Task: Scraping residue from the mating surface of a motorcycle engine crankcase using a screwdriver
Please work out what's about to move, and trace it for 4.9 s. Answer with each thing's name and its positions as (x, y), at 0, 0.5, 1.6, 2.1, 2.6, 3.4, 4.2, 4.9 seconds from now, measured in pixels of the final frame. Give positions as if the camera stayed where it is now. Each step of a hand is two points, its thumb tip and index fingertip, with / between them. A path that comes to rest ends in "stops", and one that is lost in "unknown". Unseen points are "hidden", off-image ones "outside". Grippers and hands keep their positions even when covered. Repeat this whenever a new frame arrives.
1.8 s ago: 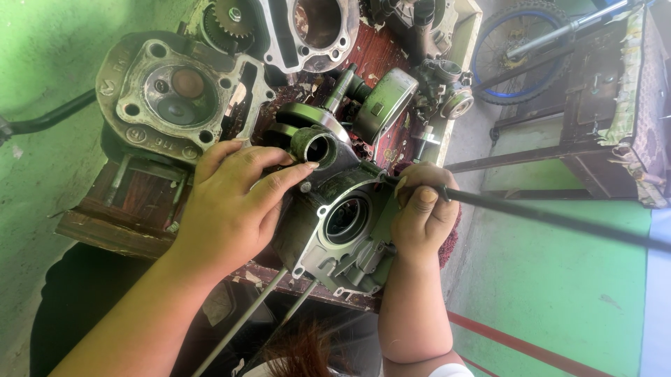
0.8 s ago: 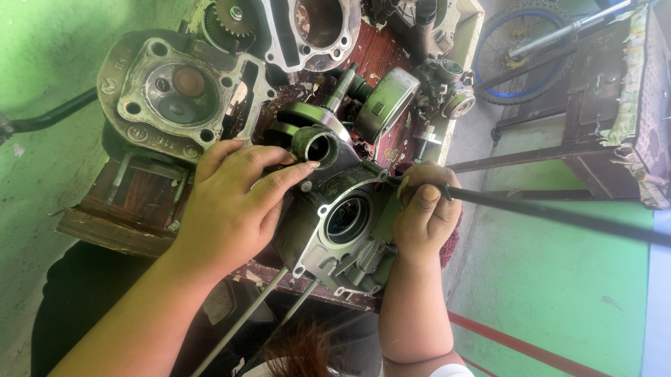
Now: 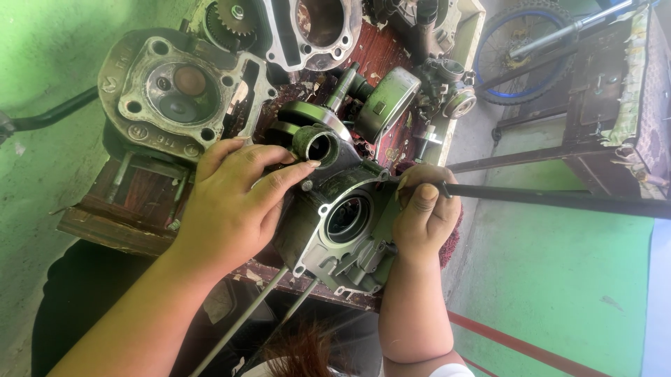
long black screwdriver-like scraping tool: (524, 197) (530, 199) (530, 190) (534, 172) (531, 187) (528, 176) (527, 170) (526, 164)
right hand: (433, 191)/(407, 185) (441, 187)/(414, 181) (426, 179)/(416, 172) (415, 173)/(421, 172) (423, 179)/(423, 175) (417, 175)/(417, 172) stops

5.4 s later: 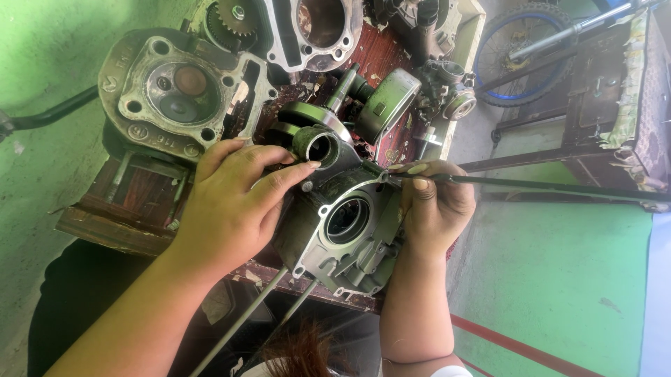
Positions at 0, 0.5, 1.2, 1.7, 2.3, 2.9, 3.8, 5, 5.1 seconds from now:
long black screwdriver-like scraping tool: (526, 184) (524, 173) (525, 178) (524, 176) (523, 191) (521, 188) (520, 191) (522, 208) (522, 201)
right hand: (422, 179)/(421, 173) (420, 176)/(419, 173) (419, 177)/(419, 171) (420, 177)/(420, 172) (417, 181)/(416, 173) (411, 185)/(410, 177) (407, 186)/(412, 177) (405, 186)/(404, 182) (407, 186)/(411, 179)

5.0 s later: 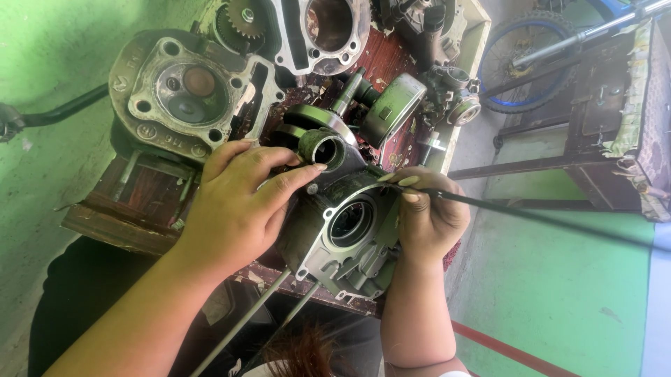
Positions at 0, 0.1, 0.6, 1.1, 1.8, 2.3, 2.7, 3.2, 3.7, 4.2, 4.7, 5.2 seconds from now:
long black screwdriver-like scraping tool: (526, 215) (526, 207) (525, 204) (524, 195) (526, 229) (524, 233) (524, 236) (523, 244) (520, 225) (529, 228) (528, 231) (520, 222)
right hand: (410, 191)/(408, 186) (412, 191)/(415, 183) (396, 192)/(399, 186) (408, 182)/(417, 180) (413, 184)/(446, 202) (414, 182)/(449, 200) (412, 182)/(451, 197) (409, 183)/(441, 201) (412, 180)/(438, 198) (425, 182)/(452, 198) (419, 181)/(448, 200) (399, 182)/(428, 196)

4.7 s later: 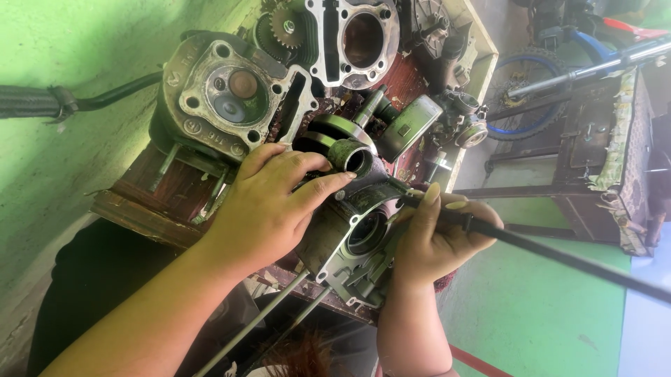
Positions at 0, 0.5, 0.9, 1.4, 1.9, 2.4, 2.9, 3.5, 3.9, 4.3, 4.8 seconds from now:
long black screwdriver-like scraping tool: (537, 247) (531, 238) (531, 242) (532, 244) (527, 229) (530, 247) (528, 252) (537, 245) (535, 245) (533, 230) (540, 244)
right hand: (436, 194)/(463, 213) (418, 193)/(445, 208) (425, 193)/(449, 210) (430, 191)/(455, 209) (412, 194)/(439, 207) (422, 199)/(450, 211) (407, 202)/(436, 212) (437, 192)/(458, 208) (431, 191)/(451, 209) (426, 190)/(448, 200) (440, 193)/(457, 208)

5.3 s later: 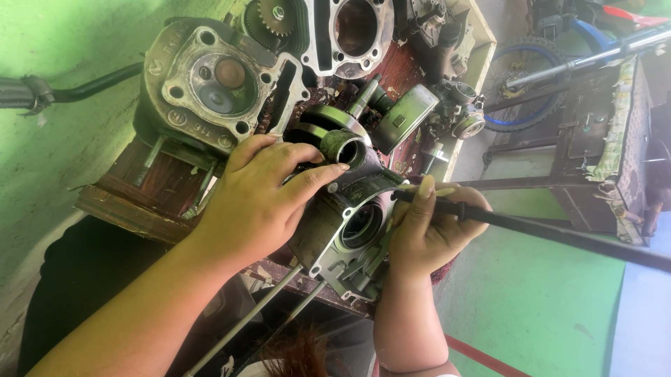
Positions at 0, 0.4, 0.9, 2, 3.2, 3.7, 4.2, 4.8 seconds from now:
long black screwdriver-like scraping tool: (533, 229) (536, 235) (531, 210) (533, 203) (528, 210) (527, 197) stops
right hand: (429, 186)/(447, 200) (439, 191)/(455, 207) (426, 196)/(445, 191) (430, 191)/(449, 184) (421, 191)/(443, 188) (426, 190)/(443, 185) stops

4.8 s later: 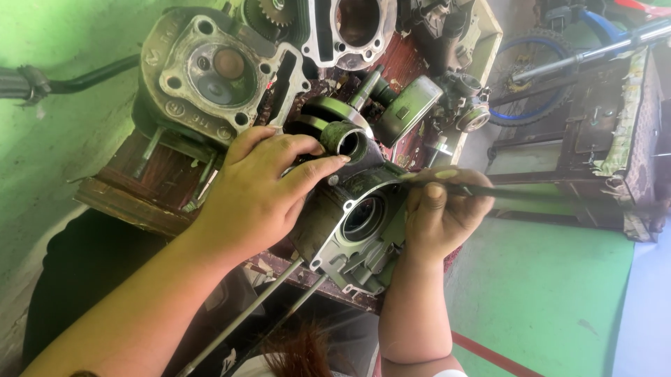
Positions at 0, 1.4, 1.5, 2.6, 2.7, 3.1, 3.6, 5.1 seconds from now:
long black screwdriver-like scraping tool: (537, 197) (539, 206) (541, 201) (562, 193) (552, 200) (546, 185) (535, 198) (531, 191)
right hand: (437, 185)/(454, 183) (433, 183)/(452, 181) (436, 186)/(455, 182) (495, 176)/(506, 177) (444, 184)/(460, 174) (434, 185)/(441, 176) (436, 187)/(447, 180) (435, 183)/(449, 180)

